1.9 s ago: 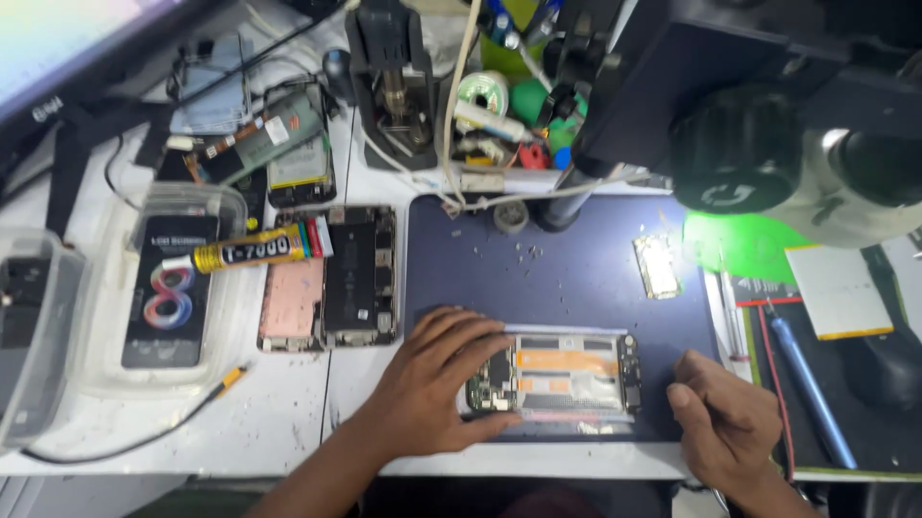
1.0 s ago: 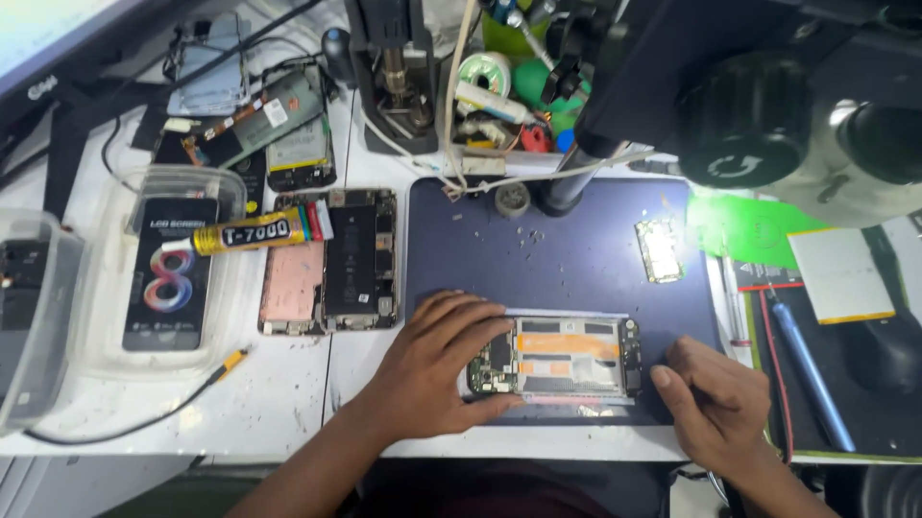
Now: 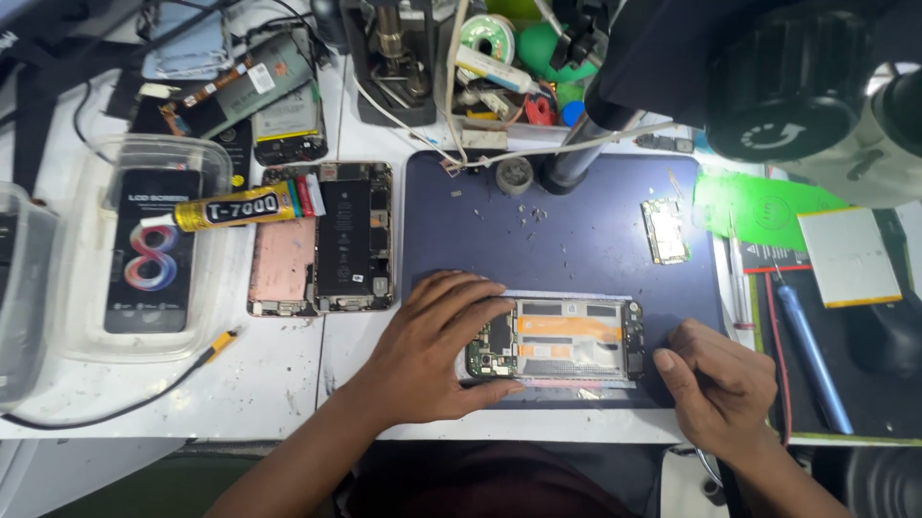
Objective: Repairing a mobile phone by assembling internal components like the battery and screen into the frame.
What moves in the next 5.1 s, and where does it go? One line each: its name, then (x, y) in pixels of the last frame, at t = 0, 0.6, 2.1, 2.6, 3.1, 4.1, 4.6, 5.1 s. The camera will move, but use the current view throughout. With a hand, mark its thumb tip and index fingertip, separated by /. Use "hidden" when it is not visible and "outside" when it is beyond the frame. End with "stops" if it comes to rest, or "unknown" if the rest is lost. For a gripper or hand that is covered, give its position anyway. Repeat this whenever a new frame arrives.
left hand: (523, 386)/(510, 306) (523, 380)/(513, 324) (529, 381)/(518, 323) (527, 386)/(518, 335) (528, 388)/(521, 327) (535, 386)/(527, 294) stops
right hand: (663, 351)/(689, 390) (662, 348)/(691, 388) (653, 346)/(677, 382) (657, 348)/(684, 384) (657, 350)/(681, 386) (663, 341)/(673, 362) (658, 338)/(669, 361) (649, 370)/(658, 361)

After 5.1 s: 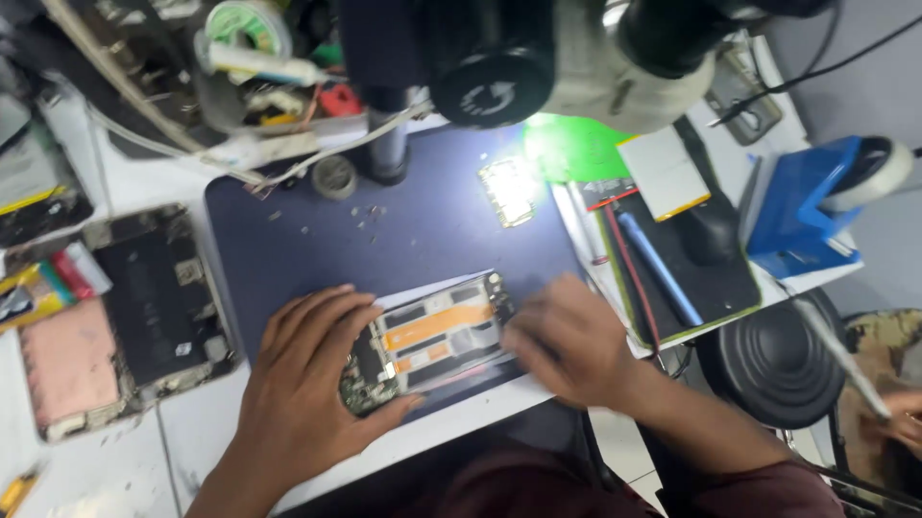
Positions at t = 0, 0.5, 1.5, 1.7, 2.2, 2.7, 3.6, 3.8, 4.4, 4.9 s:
opened phone frame with orange flex cables: (428, 340) (427, 343) (402, 344) (399, 345) stops
silver metal scraping tool: (840, 357) (695, 289) (484, 332) (477, 338) (467, 340) stops
left hand: (416, 396)/(378, 311) (416, 397)/(376, 313) (394, 398)/(366, 308) stops
right hand: (514, 345)/(521, 332) (686, 310)/(704, 279) (442, 357)/(418, 337) (421, 363)/(410, 347) (400, 362)/(397, 357) stops

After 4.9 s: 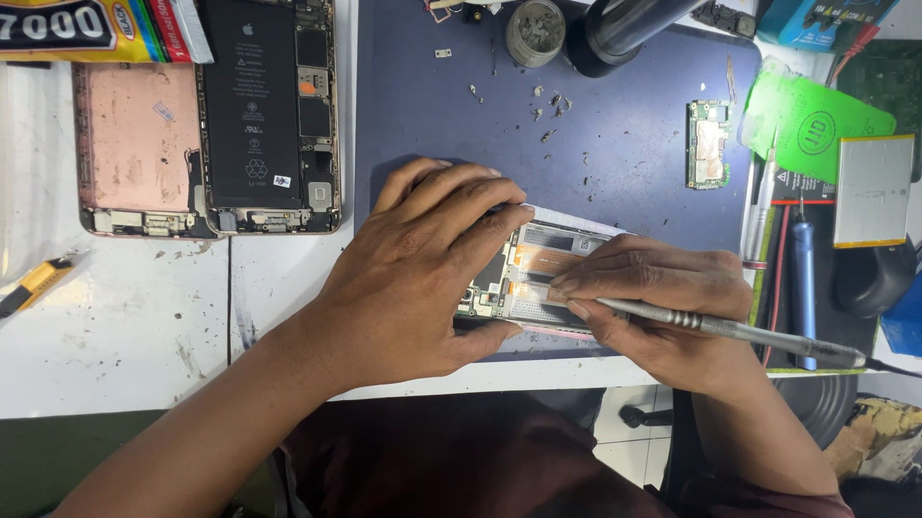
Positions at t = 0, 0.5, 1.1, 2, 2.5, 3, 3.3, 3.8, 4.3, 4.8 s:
silver metal scraping tool: (702, 322) (711, 323) (727, 325) (753, 324) (761, 323) (767, 321) (776, 329) (691, 345) stops
right hand: (577, 301)/(563, 290) (583, 300)/(572, 291) (591, 300)/(583, 292) (616, 298)/(614, 296) (626, 295)/(620, 296) (627, 287)/(629, 304) (625, 305)/(625, 300) (567, 319)/(561, 307) stops

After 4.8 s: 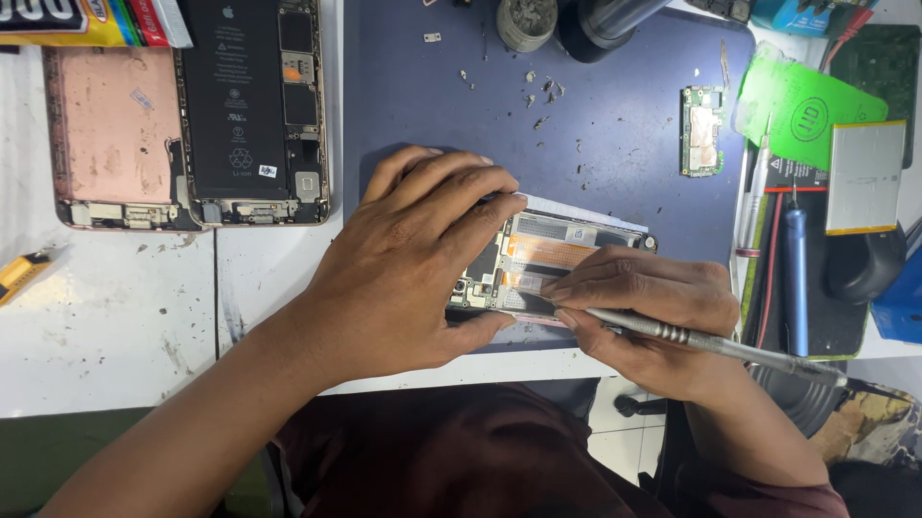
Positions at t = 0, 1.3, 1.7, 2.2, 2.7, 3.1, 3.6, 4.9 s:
silver metal scraping tool: (687, 337) (738, 332) (753, 332) (760, 333) (725, 264) (691, 226) stops
right hand: (564, 308)/(557, 300) (599, 297)/(603, 308) (612, 296)/(615, 311) (618, 295)/(623, 316) (586, 295)/(588, 269) (562, 275)/(565, 249) stops

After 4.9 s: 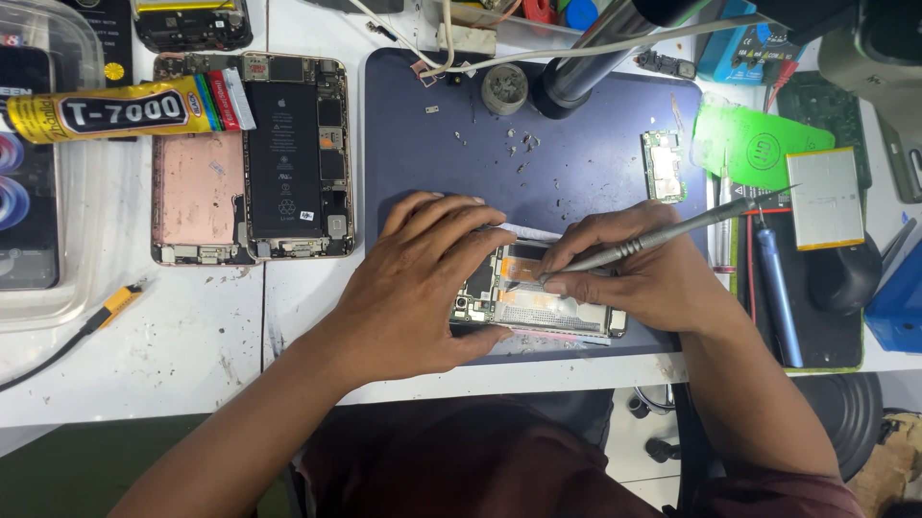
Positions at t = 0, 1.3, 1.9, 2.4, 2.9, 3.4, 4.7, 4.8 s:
opened phone frame with orange flex cables: (534, 288) (557, 281) (554, 277) (551, 278) (552, 282) (563, 287) (604, 293) (604, 293)
silver metal scraping tool: (644, 242) (638, 242) (635, 247) (636, 246) (659, 224) (753, 240) (757, 267) (757, 281)
left hand: (509, 333)/(511, 240) (526, 328)/(521, 236) (525, 324)/(518, 235) (522, 327)/(517, 236) (532, 325)/(510, 295) (541, 326)/(532, 291) (569, 249)/(552, 300) (570, 263)/(548, 301)
right hand: (545, 289)/(544, 269) (551, 286)/(547, 275) (551, 285)/(548, 274) (551, 287)/(548, 273) (568, 277)/(565, 263) (643, 276)/(639, 266) (684, 265)/(662, 269) (692, 272)/(665, 258)

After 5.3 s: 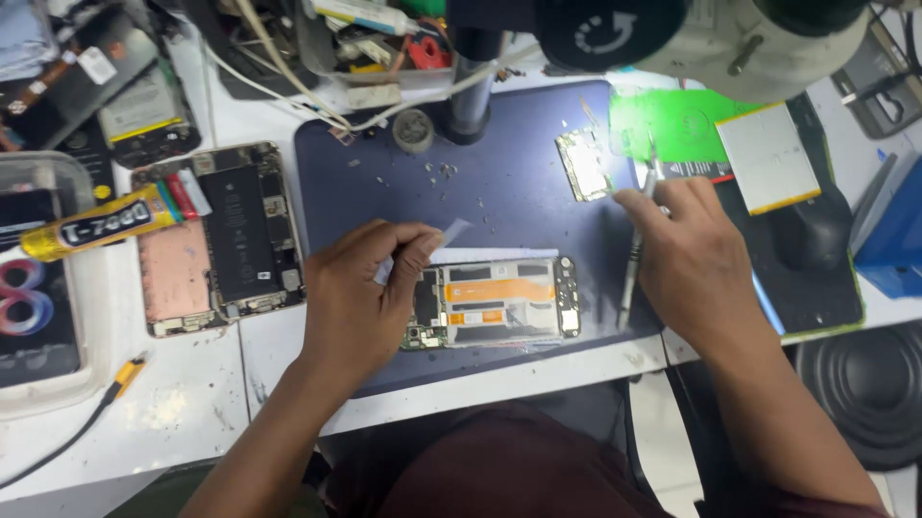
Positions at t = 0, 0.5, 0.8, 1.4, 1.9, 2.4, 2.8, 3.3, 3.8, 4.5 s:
silver metal scraping tool: (637, 248) (600, 244) stops
clear plastic film strip: (429, 246) (532, 311) (524, 276) (512, 220) hidden hidden hidden hidden hidden hidden
left hand: (437, 243)/(442, 241) (540, 328)/(536, 313) (474, 331)/(429, 253) (465, 354)/(426, 262) (461, 349)/(428, 262) (456, 335)/(426, 255) (457, 333)/(424, 251) (455, 339)/(421, 265) (451, 347)/(422, 273) (456, 349)/(426, 270)
right hand: (663, 235)/(618, 195) (558, 316)/(548, 302) (593, 228)/(576, 211) (523, 225)/(521, 220) (614, 201)/(609, 193) outside outside outside outside outside

